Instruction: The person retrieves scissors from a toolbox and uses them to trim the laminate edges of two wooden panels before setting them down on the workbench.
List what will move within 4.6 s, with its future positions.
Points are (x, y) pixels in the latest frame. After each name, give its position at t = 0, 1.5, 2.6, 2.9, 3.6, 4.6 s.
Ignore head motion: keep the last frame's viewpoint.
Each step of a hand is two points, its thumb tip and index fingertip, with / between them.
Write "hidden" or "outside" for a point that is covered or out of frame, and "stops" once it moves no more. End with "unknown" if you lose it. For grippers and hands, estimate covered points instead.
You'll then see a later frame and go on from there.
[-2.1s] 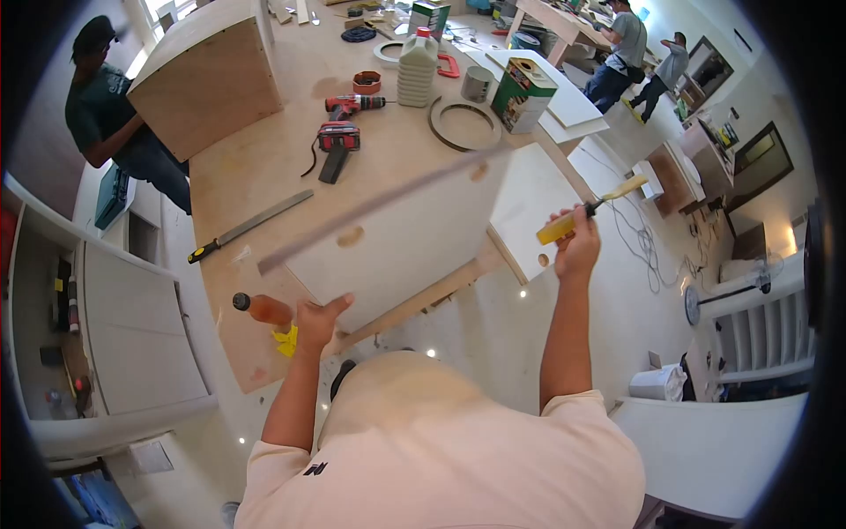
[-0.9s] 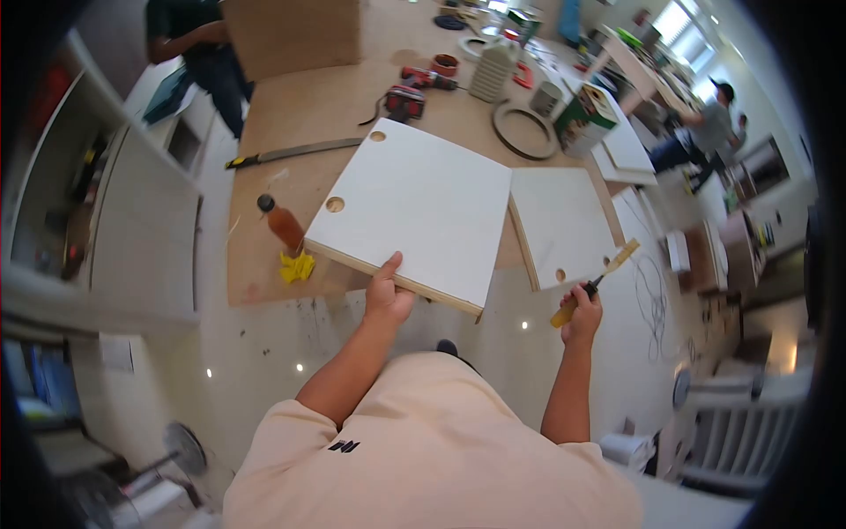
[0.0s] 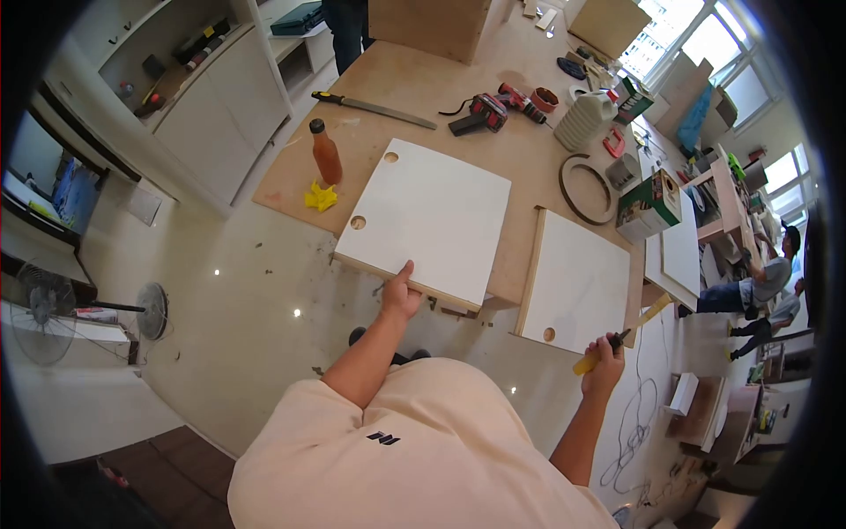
yellow-handled chisel: (619, 337) (191, 170) hidden hidden (170, 58) hidden
left hand: (410, 263)/(411, 256) (199, 173)/(202, 170) (183, 47)/(181, 43) (191, 42)/(189, 30) (200, 38)/(193, 31) (189, 30)/(185, 29)
right hand: (602, 340)/(608, 334) (246, 167)/(248, 175) (234, 77)/(235, 83) (229, 50)/(230, 55) (211, 25)/(211, 28) (199, 39)/(197, 40)

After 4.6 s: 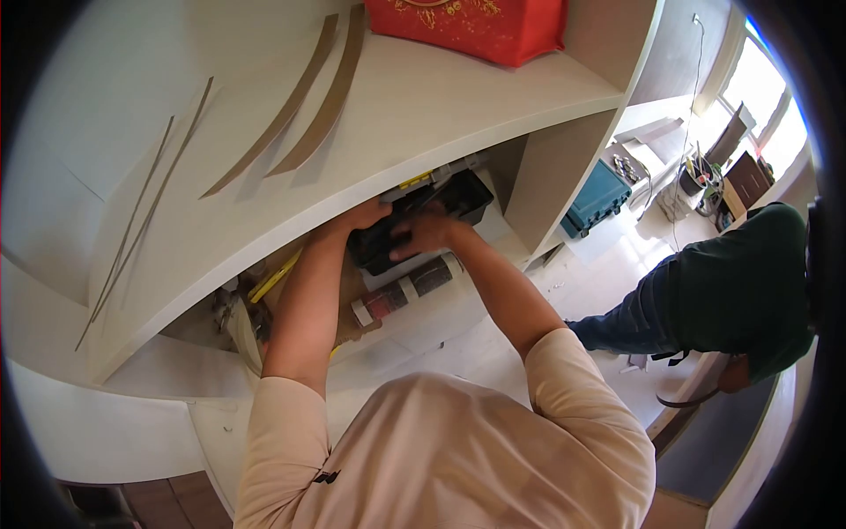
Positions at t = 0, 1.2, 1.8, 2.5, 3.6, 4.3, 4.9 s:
blue-handled scissors: hidden (480, 376) outside outside hidden hidden hidden
black toolbox with clear lid and yellow latch: (419, 216) (413, 214) (415, 259) stops
left hand: (385, 207)/(378, 182) (410, 243)/(400, 204) (424, 468)/(424, 467) outside outside outside unknown
right hand: (403, 248)/(400, 233) (494, 400)/(504, 393) outside outside unknown

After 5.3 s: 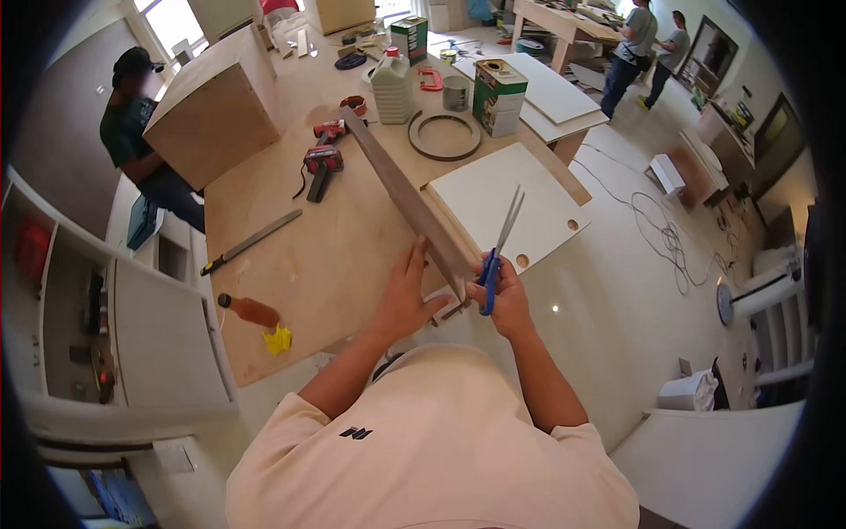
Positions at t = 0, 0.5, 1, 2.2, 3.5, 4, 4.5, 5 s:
white laminated wooden panel with two hinge holes: (412, 205) (431, 219) (412, 227) (410, 229) (411, 223) (411, 223) (412, 224) (406, 232)
blue-handled scissors: (497, 254) (505, 313) (448, 366) (430, 338) (431, 337) (430, 336) (431, 335) (442, 352)
left hand: (447, 297)/(424, 242) (397, 188)/(423, 168) (384, 184)/(401, 170) (390, 211)/(402, 181) (392, 209)/(407, 178) (393, 209)/(409, 177) (392, 211)/(407, 179) (378, 214)/(390, 190)
right hand: (469, 287)/(482, 256) (474, 322)/(489, 313) (428, 370)/(442, 370) (417, 333)/(423, 339) (416, 332)/(420, 340) (416, 331)/(420, 340) (413, 333)/(416, 347) (428, 354)/(429, 357)

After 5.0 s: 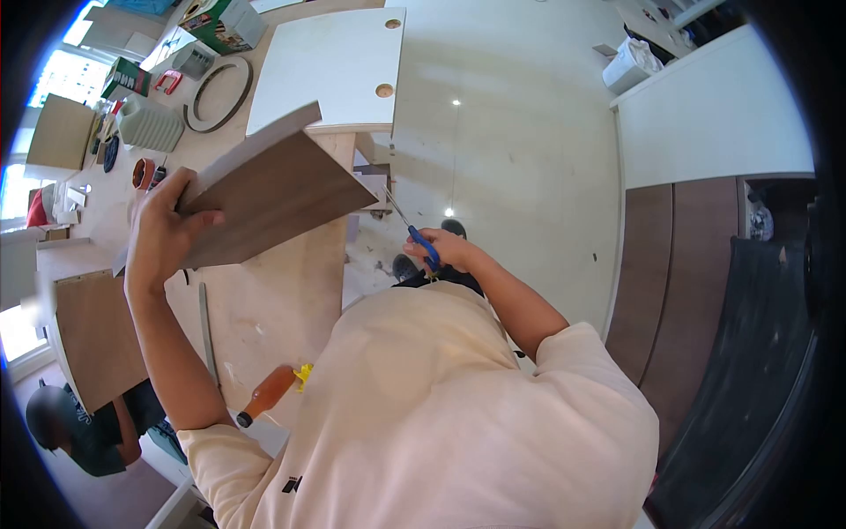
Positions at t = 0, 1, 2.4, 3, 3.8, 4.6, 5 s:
white laminated wooden panel with two hinge holes: (264, 192) (283, 225) (288, 230) (288, 228) (266, 274) (244, 282) (207, 220)
blue-handled scissors: (412, 231) (410, 240) (414, 244) (432, 235) (404, 199) (365, 135) outside
left hand: (208, 219)/(191, 189) (230, 251)/(223, 220) (242, 248)/(229, 222) (253, 248)/(232, 217) (180, 302)/(164, 320) (256, 384)/(228, 359) (254, 304)/(246, 274)
right hand: (404, 248)/(409, 247) (416, 259)/(413, 255) (412, 262)/(425, 262) (431, 258)/(432, 242) (398, 219)/(403, 221) (335, 159)/(333, 157) (271, 83)/(279, 28)

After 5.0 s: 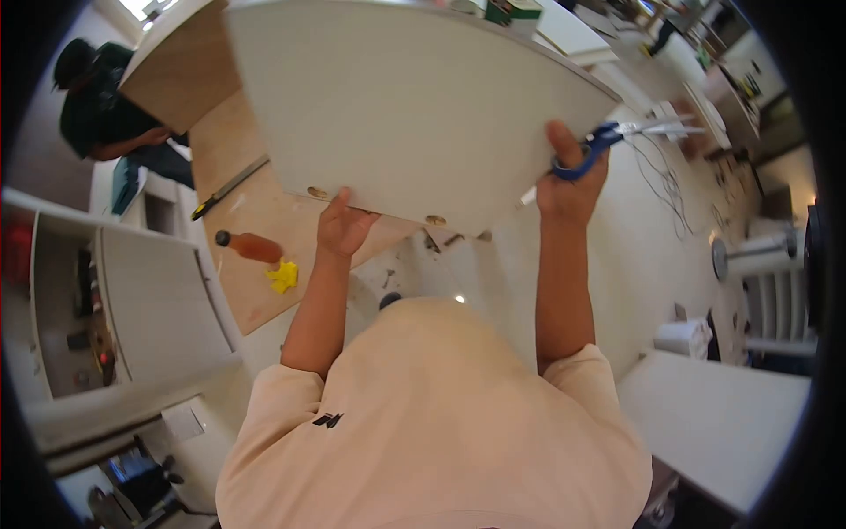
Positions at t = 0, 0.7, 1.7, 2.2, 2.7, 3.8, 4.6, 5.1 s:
white laminated wooden panel with two hinge holes: (410, 119) (379, 144) (410, 158) (353, 148) (363, 167) (428, 190) (431, 196) (433, 196)
blue-handled scissors: (619, 135) (536, 145) (568, 176) (498, 135) (529, 144) (460, 292) (461, 277) (460, 276)
left hand: (346, 191)/(360, 170) (350, 222)/(343, 206) (322, 224)/(334, 216) (340, 220)/(344, 205) (338, 225)/(341, 204) (398, 171)/(391, 138) stops
right hand: (548, 125)/(575, 105) (476, 146)/(506, 121) (543, 153)/(541, 149) (419, 151)/(471, 116) (456, 164)/(494, 131) (440, 296)/(445, 298) (446, 279)/(447, 282) (444, 279)/(446, 284)

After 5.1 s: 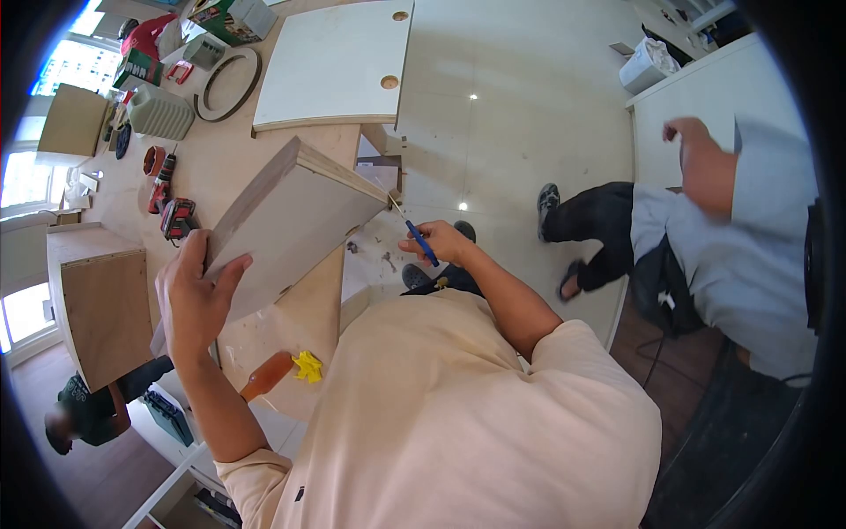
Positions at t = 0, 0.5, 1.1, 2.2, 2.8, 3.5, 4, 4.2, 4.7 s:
white laminated wooden panel with two hinge holes: (284, 235) (288, 238) (288, 246) (271, 295) (273, 265) (258, 260) (248, 272) (260, 259) (243, 231)
blue-handled scissors: (411, 227) (427, 234) (401, 228) (378, 238) (384, 227) (416, 163) (333, 109) (332, 108) (326, 96)
left hand: (242, 259)/(207, 252) (245, 265)/(214, 248) (237, 278)/(221, 191) (243, 316)/(217, 249) (239, 295)/(217, 219) (213, 319)/(181, 261) (200, 342)/(158, 322) (212, 396)/(202, 398) (232, 304)/(227, 301)
right hand: (400, 246)/(411, 242) (419, 257)/(430, 253) (387, 244)/(393, 245) (361, 247)/(371, 252) (368, 240)/(380, 246) (391, 200)/(402, 167) (325, 171)/(321, 126) (325, 170)/(319, 123) (307, 142)/(318, 105)

